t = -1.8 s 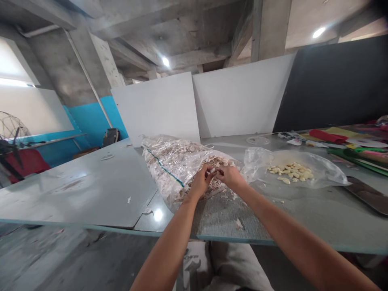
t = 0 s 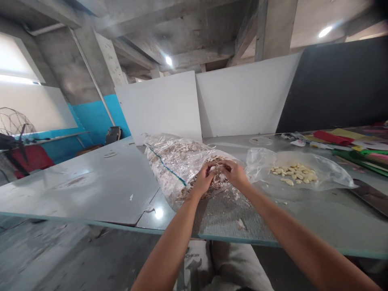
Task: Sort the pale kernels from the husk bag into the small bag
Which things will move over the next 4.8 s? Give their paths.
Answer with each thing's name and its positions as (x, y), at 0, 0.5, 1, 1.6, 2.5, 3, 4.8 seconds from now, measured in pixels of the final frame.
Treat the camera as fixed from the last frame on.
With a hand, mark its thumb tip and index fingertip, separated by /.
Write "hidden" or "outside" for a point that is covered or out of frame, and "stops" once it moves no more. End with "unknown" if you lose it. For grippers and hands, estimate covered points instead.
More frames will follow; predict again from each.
right hand: (221, 167)/(218, 164) (221, 170)/(217, 168) (220, 171)/(218, 171) (223, 166)/(221, 167) (216, 173)/(214, 168) (224, 164)/(222, 166) (215, 168)/(217, 178)

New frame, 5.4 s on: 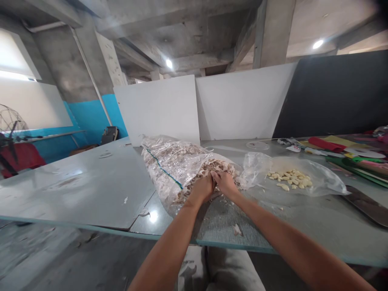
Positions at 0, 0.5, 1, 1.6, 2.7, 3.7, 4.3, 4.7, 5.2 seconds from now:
right hand: (212, 171)/(216, 182) (217, 170)/(216, 173) (218, 167)/(218, 174) (216, 170)/(217, 176) (208, 187)/(209, 189) (214, 173)/(213, 173) (215, 172)/(212, 172) (217, 174)/(214, 176) (217, 173)/(216, 178)

